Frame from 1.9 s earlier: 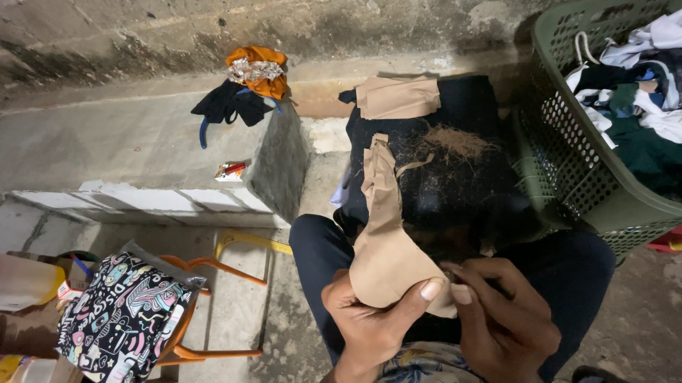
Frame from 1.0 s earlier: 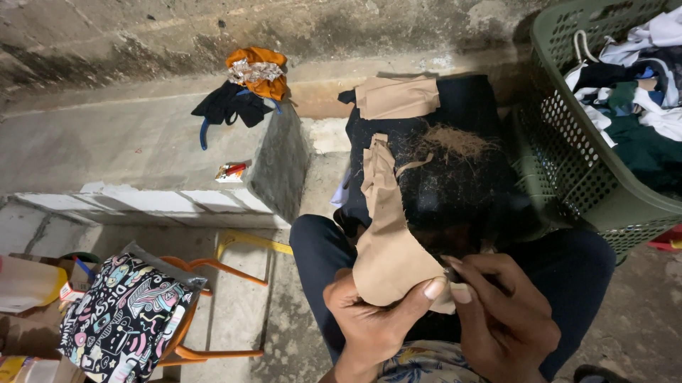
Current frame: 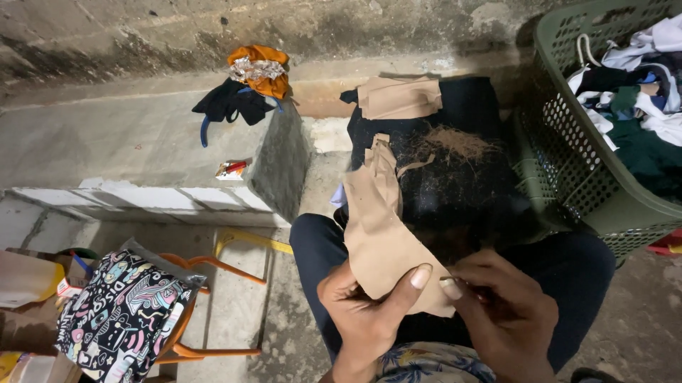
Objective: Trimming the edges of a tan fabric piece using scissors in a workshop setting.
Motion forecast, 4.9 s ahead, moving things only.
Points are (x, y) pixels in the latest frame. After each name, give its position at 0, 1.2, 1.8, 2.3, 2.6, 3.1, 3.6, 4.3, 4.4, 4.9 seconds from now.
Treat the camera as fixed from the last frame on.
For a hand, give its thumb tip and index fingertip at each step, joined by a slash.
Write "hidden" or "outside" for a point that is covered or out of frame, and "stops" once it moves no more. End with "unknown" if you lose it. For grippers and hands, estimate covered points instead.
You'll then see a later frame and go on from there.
left hand: (418, 267)/(378, 300) (427, 278)/(411, 294) (427, 279)/(406, 303) (430, 281)/(410, 301) (428, 274)/(398, 299) (422, 275)/(401, 287) (421, 270)/(396, 297) (424, 278)/(399, 285) (422, 277)/(399, 276) (424, 282)/(400, 266)
right hand: (447, 282)/(445, 272) (461, 287)/(454, 267) (458, 291)/(455, 267) (458, 289)/(460, 266) (459, 282)/(462, 258) (445, 289)/(454, 251) (440, 294)/(442, 256) (462, 285)/(451, 254) (460, 281)/(446, 256) (458, 284)/(447, 263)

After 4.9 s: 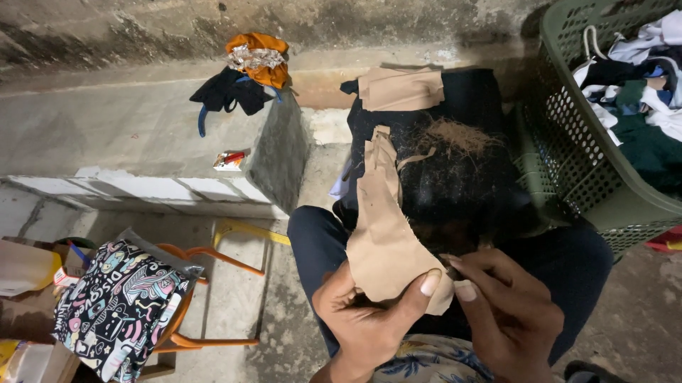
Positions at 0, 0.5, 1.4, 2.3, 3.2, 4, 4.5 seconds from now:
tan fabric piece: (387, 249) (394, 249) (405, 253) (421, 249) (410, 250) (403, 249) (402, 250)
small thread scissors: (450, 267) (458, 270) (468, 271) (474, 273) (464, 267) (455, 266) (455, 269)
left hand: (426, 276)/(402, 260) (435, 279)/(409, 249) (444, 277)/(423, 283) (463, 284)/(438, 289) (447, 279)/(435, 267) (437, 278)/(425, 270) (433, 285)/(421, 258)
right hand: (459, 278)/(449, 257) (467, 282)/(460, 260) (476, 285)/(474, 256) (481, 283)/(471, 260) (474, 282)/(468, 256) (462, 276)/(453, 249) (461, 277)/(448, 253)

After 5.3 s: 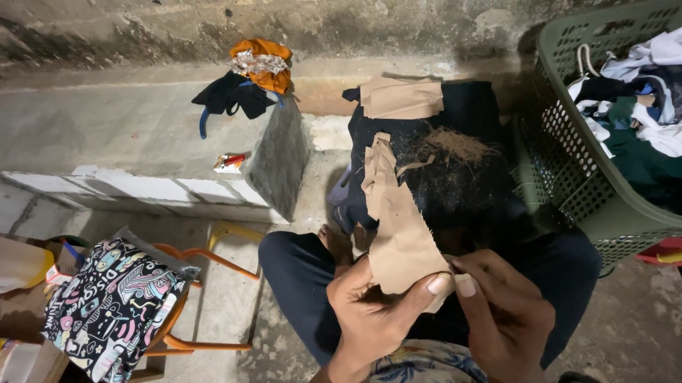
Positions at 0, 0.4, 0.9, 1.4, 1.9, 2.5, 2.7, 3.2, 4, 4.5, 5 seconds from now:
left hand: (433, 279)/(425, 263) (432, 283)/(422, 254) (437, 278)/(429, 268) (438, 274)/(423, 253) (431, 270)/(405, 287) (417, 257)/(406, 259) (424, 261)/(397, 287) (431, 264)/(395, 300) (430, 267)/(417, 267) (433, 269)/(421, 262) (435, 268)/(420, 271)
right hand: (459, 284)/(450, 257) (459, 282)/(450, 257) (467, 274)/(449, 267) (478, 279)/(459, 242) (467, 255)/(466, 235) (470, 281)/(449, 250) (468, 272)/(440, 268) (469, 275)/(450, 261) (465, 271)/(445, 267) (470, 274)/(452, 259) (470, 271)/(446, 266)

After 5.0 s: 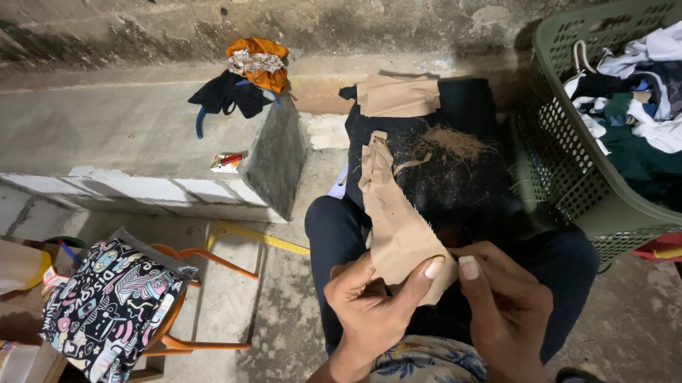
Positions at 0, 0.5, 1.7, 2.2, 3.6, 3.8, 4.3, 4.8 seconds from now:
left hand: (430, 262)/(415, 266) (432, 269)/(414, 242) (423, 261)/(407, 242) (425, 265)/(407, 242) (428, 267)/(410, 244) (426, 265)/(404, 240) (427, 265)/(407, 240) (430, 266)/(411, 244)
right hand: (465, 266)/(442, 261) (465, 268)/(448, 255) (468, 271)/(447, 267) (468, 270)/(446, 271) (463, 261)/(439, 272) (466, 267)/(444, 275) (466, 267)/(445, 270) (467, 264)/(444, 263)

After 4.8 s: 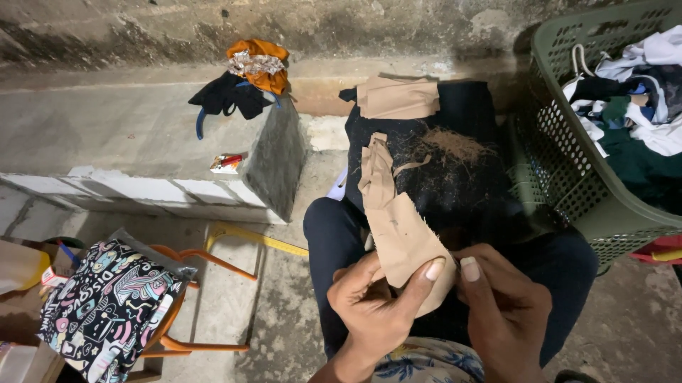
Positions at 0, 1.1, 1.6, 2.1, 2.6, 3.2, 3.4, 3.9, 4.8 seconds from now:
right hand: (467, 265)/(444, 264) (473, 272)/(453, 265) (468, 266)/(446, 263) (467, 267)/(447, 259) (451, 268)/(448, 261) (472, 273)/(457, 258) (468, 270)/(447, 271) (469, 266)/(448, 258) (468, 265)/(447, 272)

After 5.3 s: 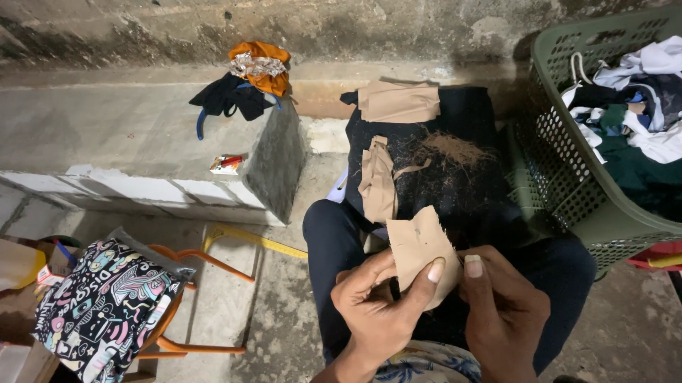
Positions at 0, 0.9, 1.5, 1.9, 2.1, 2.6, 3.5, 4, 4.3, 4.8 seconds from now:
tan fabric piece: (422, 251) (429, 253) (429, 254) (428, 254) (427, 250) (427, 279) (422, 268) (417, 266) stops
small thread scissors: (461, 261) (467, 262) (466, 261) (468, 270) (479, 283) (468, 273) (449, 256) stops
left hand: (431, 268)/(412, 242) (441, 270)/(421, 242) (441, 271)/(423, 243) (437, 270)/(420, 243) (435, 262)/(425, 239) (433, 258)/(413, 286) (424, 258)/(414, 283) (420, 253)/(420, 265) (423, 256)/(424, 257) (429, 258)/(430, 262)
right hand: (471, 266)/(449, 268) (476, 267)/(452, 266) (474, 266)/(452, 275) (480, 274)/(450, 266) (454, 267)/(450, 259) (452, 263)/(442, 264) (461, 261)/(436, 259) (465, 263)/(443, 245) (461, 262)/(434, 261) (459, 266)/(439, 265)

